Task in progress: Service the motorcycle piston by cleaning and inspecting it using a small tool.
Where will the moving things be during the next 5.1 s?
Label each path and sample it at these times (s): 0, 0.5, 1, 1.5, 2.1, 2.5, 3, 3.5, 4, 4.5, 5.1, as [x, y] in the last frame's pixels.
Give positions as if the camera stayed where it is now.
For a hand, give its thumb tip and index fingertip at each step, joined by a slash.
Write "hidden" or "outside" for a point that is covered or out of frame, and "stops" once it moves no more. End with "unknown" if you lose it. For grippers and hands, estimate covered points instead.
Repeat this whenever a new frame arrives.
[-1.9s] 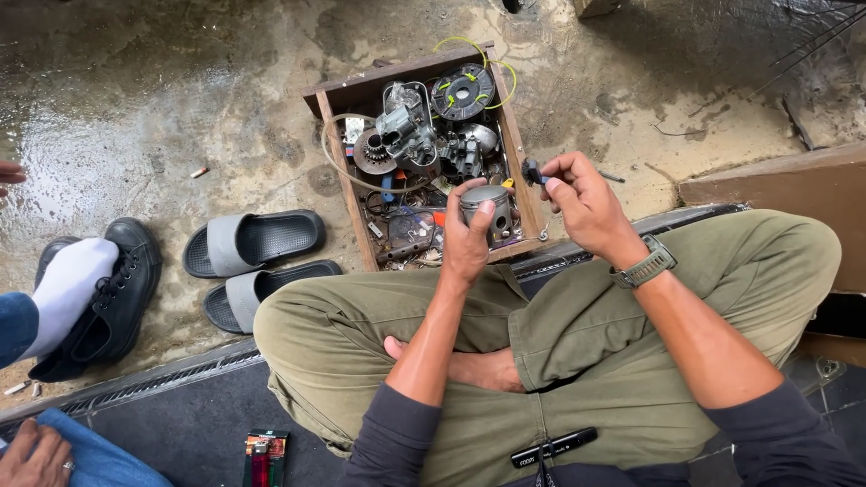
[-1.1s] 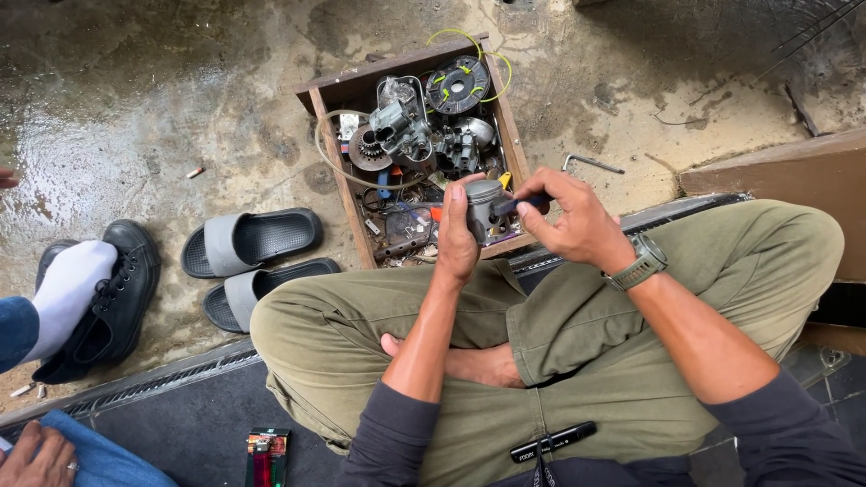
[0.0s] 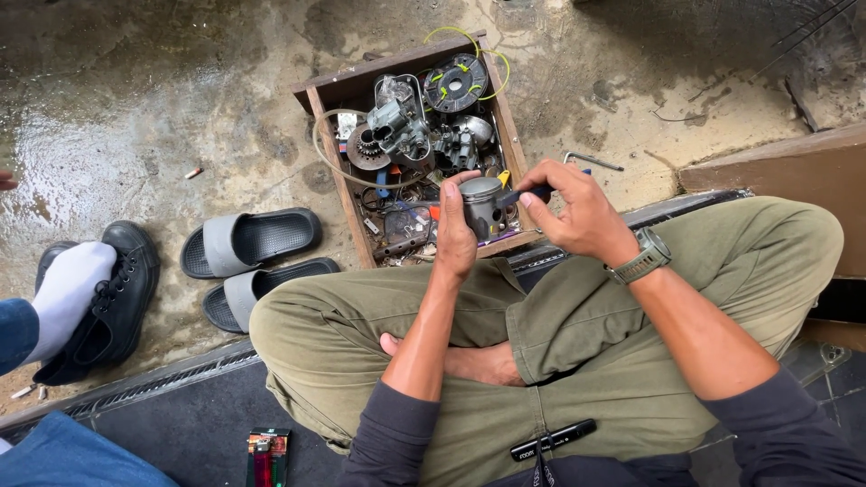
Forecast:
grey metal piston: [482, 203] [481, 203] [486, 198] [482, 191] [480, 193] [480, 193] [487, 196] [489, 196] stops
blue toothbrush with dark bristles: [525, 195] [531, 179] [527, 179] [528, 175] [527, 176] [529, 175] [535, 172] [533, 175] [534, 172] [551, 183] [546, 186]
left hand: [449, 187]/[482, 170] [449, 185]/[476, 163] [474, 203]/[475, 161] [504, 199]/[477, 160] [498, 193]/[476, 162] [496, 194]/[477, 160] [487, 198]/[473, 182] [504, 198]/[476, 182] [512, 207]/[468, 185] [518, 203]/[482, 186] [516, 199]/[477, 185]
right hand: [524, 196]/[519, 192] [530, 184]/[530, 173] [530, 186]/[529, 175] [532, 181]/[534, 169] [533, 181]/[535, 171] [535, 181]/[536, 169] [540, 176]/[541, 166] [537, 179]/[537, 170] [539, 177]/[538, 164] [526, 190]/[519, 178] [521, 189]/[515, 178]

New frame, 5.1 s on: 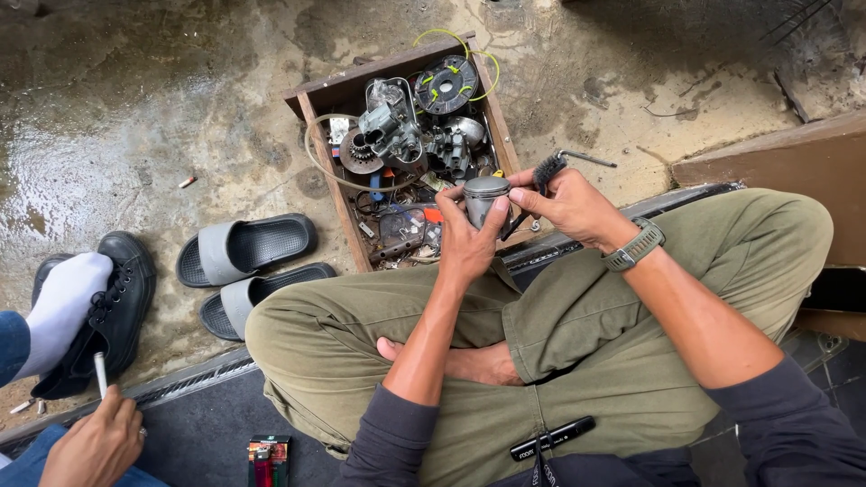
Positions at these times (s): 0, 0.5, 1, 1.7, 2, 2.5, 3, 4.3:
grey metal piston: [484, 199] [483, 198] [483, 198] [473, 195] [466, 193] [475, 198] stops
left hand: [506, 202]/[467, 189] [499, 200]/[462, 188] [504, 203]/[464, 191] [506, 205]/[450, 185] [490, 199]/[457, 186] [503, 203]/[476, 170] [499, 202]/[474, 171] [504, 209]/[479, 183]
right hand: [511, 192]/[505, 181] [509, 194]/[501, 186] [510, 194]/[500, 185] [530, 190]/[530, 160] [527, 194]/[530, 176] [517, 192]/[514, 188] [519, 191]/[521, 186] [515, 191]/[516, 193]

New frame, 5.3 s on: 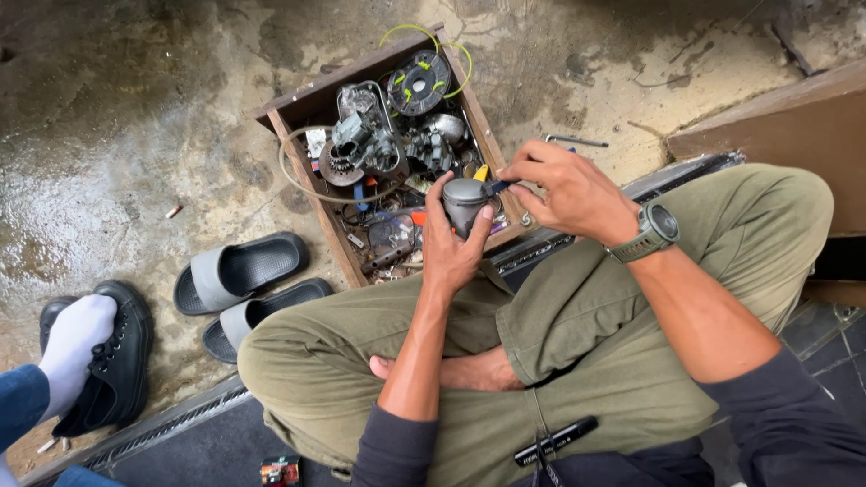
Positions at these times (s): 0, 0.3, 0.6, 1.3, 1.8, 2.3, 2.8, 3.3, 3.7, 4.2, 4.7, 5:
blue toothbrush with dark bristles: [506, 184] [507, 183] [507, 184] [503, 187] [497, 193] [502, 188] [501, 193] [499, 195] [506, 177] [507, 176] [488, 194] [489, 194]
right hand: [511, 186]/[507, 184] [513, 188]/[508, 181] [513, 189]/[506, 185] [510, 189]/[510, 190] [498, 193]/[501, 200] [504, 191]/[514, 197] [504, 193]/[512, 201] [500, 193]/[508, 197] [496, 178]/[495, 181] [504, 181]/[506, 171] [483, 196]/[494, 199] [484, 196]/[495, 201]

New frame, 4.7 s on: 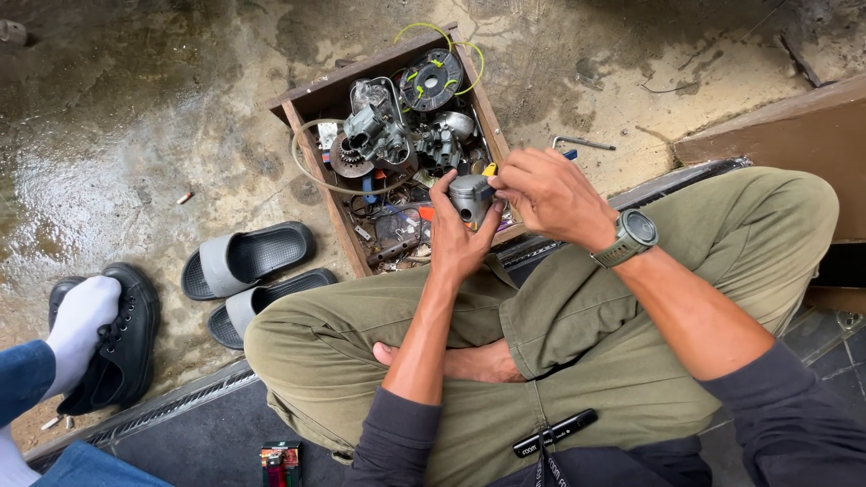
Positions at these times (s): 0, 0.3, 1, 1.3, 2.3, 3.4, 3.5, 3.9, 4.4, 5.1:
blue toothbrush with dark bristles: [497, 188] [497, 188] [509, 171] [504, 173] [503, 176] [503, 182] [498, 188] [506, 182] [502, 186] [495, 194]
left hand: [502, 206]/[454, 170] [503, 209]/[455, 174] [498, 201]/[447, 169] [501, 203]/[452, 170] [504, 206]/[461, 170] [502, 206]/[461, 171] [502, 206]/[463, 173] [503, 207]/[467, 172] [498, 207]/[462, 175] [501, 215]/[471, 181]
right hand: [492, 189]/[502, 193] [493, 190]/[503, 195] [504, 175]/[514, 176] [502, 177]/[508, 176] [501, 178]/[503, 178] [505, 182]/[502, 182] [498, 191]/[496, 187] [505, 183]/[512, 189] [503, 186]/[511, 193] [497, 195]/[504, 199]

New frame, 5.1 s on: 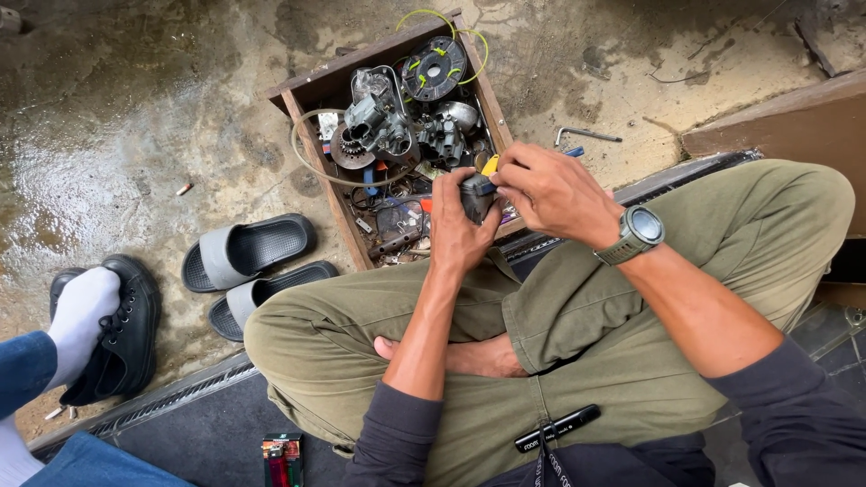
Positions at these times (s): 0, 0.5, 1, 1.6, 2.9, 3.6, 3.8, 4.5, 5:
grey metal piston: [476, 199] [483, 202] [473, 194] [463, 187] [467, 197] [458, 198] stops
blue toothbrush with dark bristles: [497, 185] [502, 184] [508, 176] [519, 159] [516, 163] [490, 195] [492, 203] [486, 197] [485, 203]
left hand: [502, 207]/[472, 172] [510, 208]/[480, 169] [504, 199]/[470, 164] [487, 192]/[455, 150] [460, 196]/[455, 159] [440, 196]/[448, 160] stops
right hand: [498, 186]/[505, 191] [506, 185]/[515, 188] [511, 178]/[521, 184] [511, 163]/[504, 157] [513, 168]/[520, 163] [496, 193]/[497, 206] [487, 207]/[488, 219] [493, 198]/[493, 207] [488, 206]/[492, 212]

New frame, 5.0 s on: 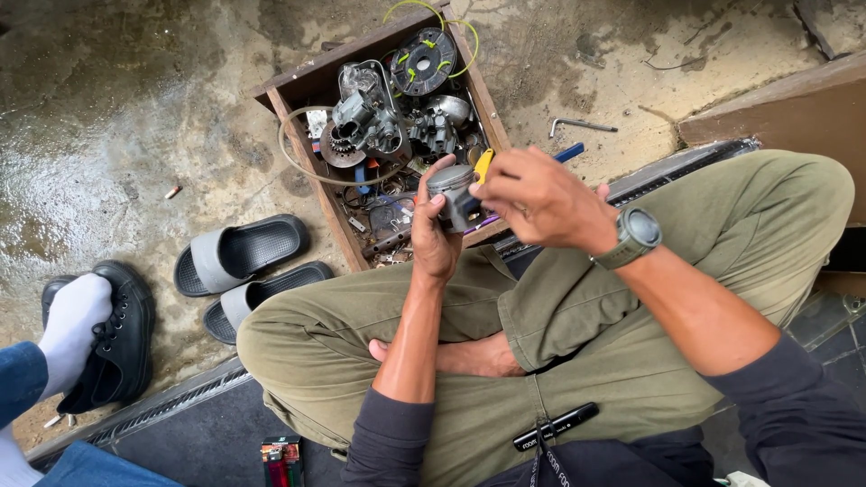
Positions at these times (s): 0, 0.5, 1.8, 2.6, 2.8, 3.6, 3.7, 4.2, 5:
grey metal piston: [455, 196] [453, 201] [465, 209] [467, 206] [466, 207] [467, 206] stops
blue toothbrush with dark bristles: [480, 199] [490, 187] [508, 173] stops
left hand: [437, 198]/[444, 154] [426, 190]/[452, 153] [441, 195]/[464, 159] stops
right hand: [484, 201]/[488, 208] [493, 190]/[497, 191] [503, 178]/[494, 174] [511, 173]/[497, 170] [503, 177]/[491, 172] [503, 182]/[487, 173] [510, 174]/[497, 165] stops

